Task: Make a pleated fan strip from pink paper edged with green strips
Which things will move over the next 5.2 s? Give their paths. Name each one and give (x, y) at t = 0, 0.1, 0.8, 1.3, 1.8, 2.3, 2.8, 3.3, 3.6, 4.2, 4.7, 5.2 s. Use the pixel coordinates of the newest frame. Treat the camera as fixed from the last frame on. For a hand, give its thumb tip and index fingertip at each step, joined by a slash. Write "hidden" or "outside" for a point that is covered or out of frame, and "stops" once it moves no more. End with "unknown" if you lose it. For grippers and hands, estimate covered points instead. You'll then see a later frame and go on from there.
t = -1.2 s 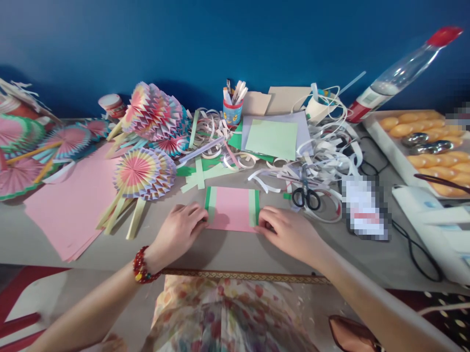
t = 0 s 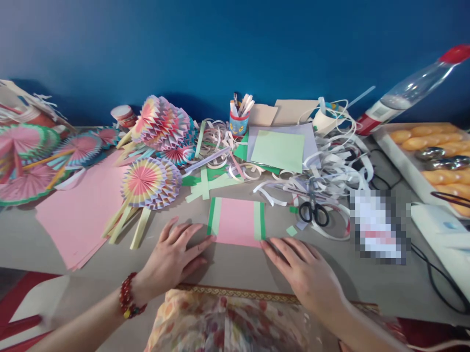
pink paper with green edge strips: (236, 222) (235, 222) (234, 223) (221, 218) (231, 219) (234, 226) (234, 223) (235, 220) stops
left hand: (200, 252)/(214, 237) (199, 253)/(212, 237) (192, 250)/(203, 236) (227, 265)/(225, 231) (211, 231)/(223, 216) (209, 242)/(213, 240) (212, 235)/(214, 235) (213, 226)/(212, 229) stops
right hand: (287, 261)/(263, 243) (286, 262)/(262, 244) (266, 247)/(261, 246) (243, 259)/(236, 257) (256, 260)/(246, 250) (263, 251)/(258, 252) (261, 242)/(255, 244) (256, 233)/(255, 236) (255, 231)/(255, 234) (256, 233)/(258, 237) stops

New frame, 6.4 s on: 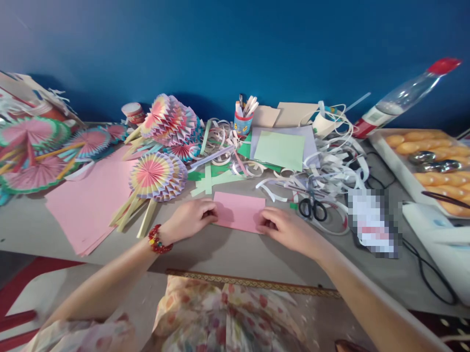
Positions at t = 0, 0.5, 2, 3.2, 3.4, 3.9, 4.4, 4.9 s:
right hand: (260, 226)/(262, 228) (260, 227)/(262, 229) (263, 228)/(264, 229) (264, 227)/(263, 227) (263, 226)/(262, 226) (271, 226)/(265, 225) (267, 225)/(260, 222) (265, 226)/(261, 223)

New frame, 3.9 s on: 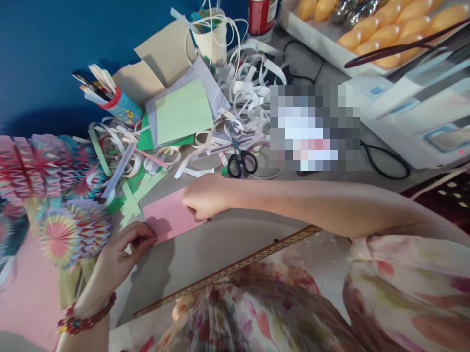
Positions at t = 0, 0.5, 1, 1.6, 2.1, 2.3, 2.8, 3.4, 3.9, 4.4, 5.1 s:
pink paper with green edge strips: (173, 215) (173, 215) (173, 214) (173, 218) (168, 218) (170, 218) (169, 218) (165, 221) (148, 223) (141, 220) (170, 227)
left hand: (154, 239)/(152, 238) (154, 239)/(152, 239) (154, 237)/(154, 240) (150, 237)/(152, 240) (148, 241)/(165, 227) (155, 244)/(172, 237) (147, 253)/(164, 239) (155, 277)/(149, 246) (123, 305)/(147, 253) (131, 249)/(135, 229) (147, 256)/(156, 250)
right hand: (206, 212)/(202, 214) (203, 213)/(198, 212) (201, 215)/(200, 213) (198, 217)/(202, 217) (193, 223)/(198, 220) (197, 221)/(193, 225) (216, 224)/(195, 227) (207, 231)/(196, 227) (182, 235)/(177, 239) (154, 273)/(109, 287) (202, 233)/(204, 236)

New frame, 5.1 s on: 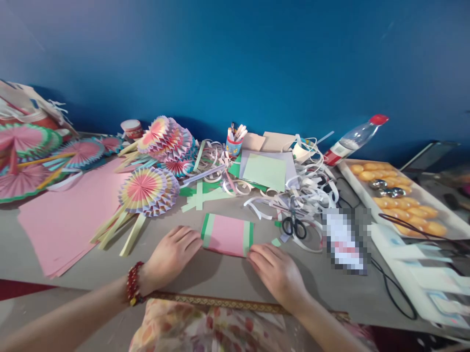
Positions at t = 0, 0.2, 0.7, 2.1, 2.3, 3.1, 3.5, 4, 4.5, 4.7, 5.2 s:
left hand: (199, 246)/(202, 246) (202, 242)/(201, 243) (203, 234)/(199, 239) (201, 233)/(197, 238) (201, 233)/(197, 237) (203, 232)/(197, 234) (203, 232)/(197, 236) (203, 232)/(197, 236) (202, 230)/(197, 236) stops
right hand: (253, 257)/(250, 260) (253, 253)/(249, 256) (249, 247)/(254, 254) (252, 245)/(255, 249) (251, 246)/(255, 249) (251, 245)/(255, 249) stops

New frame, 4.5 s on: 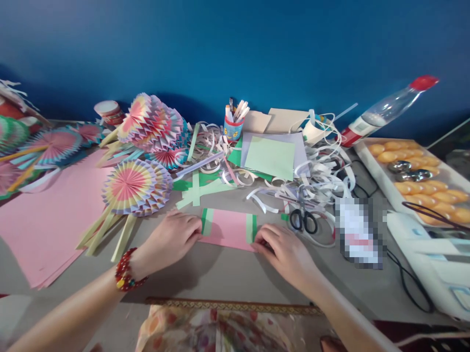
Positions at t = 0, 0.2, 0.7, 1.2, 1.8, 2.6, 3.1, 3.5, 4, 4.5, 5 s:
pink paper with green edge strips: (228, 229) (229, 229) (228, 227) (228, 228) (227, 227) (227, 231) (228, 230) (227, 228) (224, 210) (236, 233) (229, 228)
left hand: (199, 230)/(195, 237) (199, 230)/(195, 238) (197, 229)/(196, 236) (196, 228)/(201, 230) (240, 312)/(245, 245) (230, 308)/(236, 244) (216, 291)/(221, 241) (212, 278)/(217, 240) (224, 243)/(225, 235) (212, 228)/(220, 224) (206, 243)/(222, 243)
right hand: (255, 242)/(260, 247) (256, 242)/(260, 247) (255, 239)/(261, 246) (258, 243)/(246, 242) (252, 253)/(241, 251) (261, 263)/(249, 245) (264, 268)/(252, 245) (255, 247)/(250, 249) (224, 255)/(221, 248) (256, 235)/(238, 224) (270, 253)/(259, 252)

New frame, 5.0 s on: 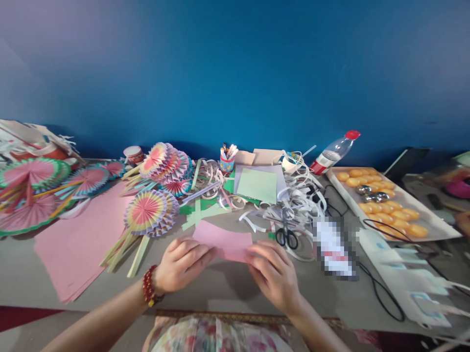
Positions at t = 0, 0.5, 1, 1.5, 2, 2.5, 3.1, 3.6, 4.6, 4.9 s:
left hand: (207, 254)/(218, 252) (210, 264)/(215, 261) (209, 258)/(208, 260) (206, 244)/(208, 249) (206, 246)/(206, 250) (206, 247)/(203, 251) (204, 246)/(204, 253) (206, 247)/(203, 252) (206, 247)/(203, 252) (205, 247)/(208, 248)
right hand: (254, 261)/(245, 260) (244, 265)/(239, 267) (243, 258)/(240, 260) (242, 251)/(242, 253) (242, 249)/(242, 251) (243, 249)/(242, 250) (242, 250)/(243, 252) (243, 249)/(245, 252) (243, 250)/(246, 253) (244, 250)/(241, 252)

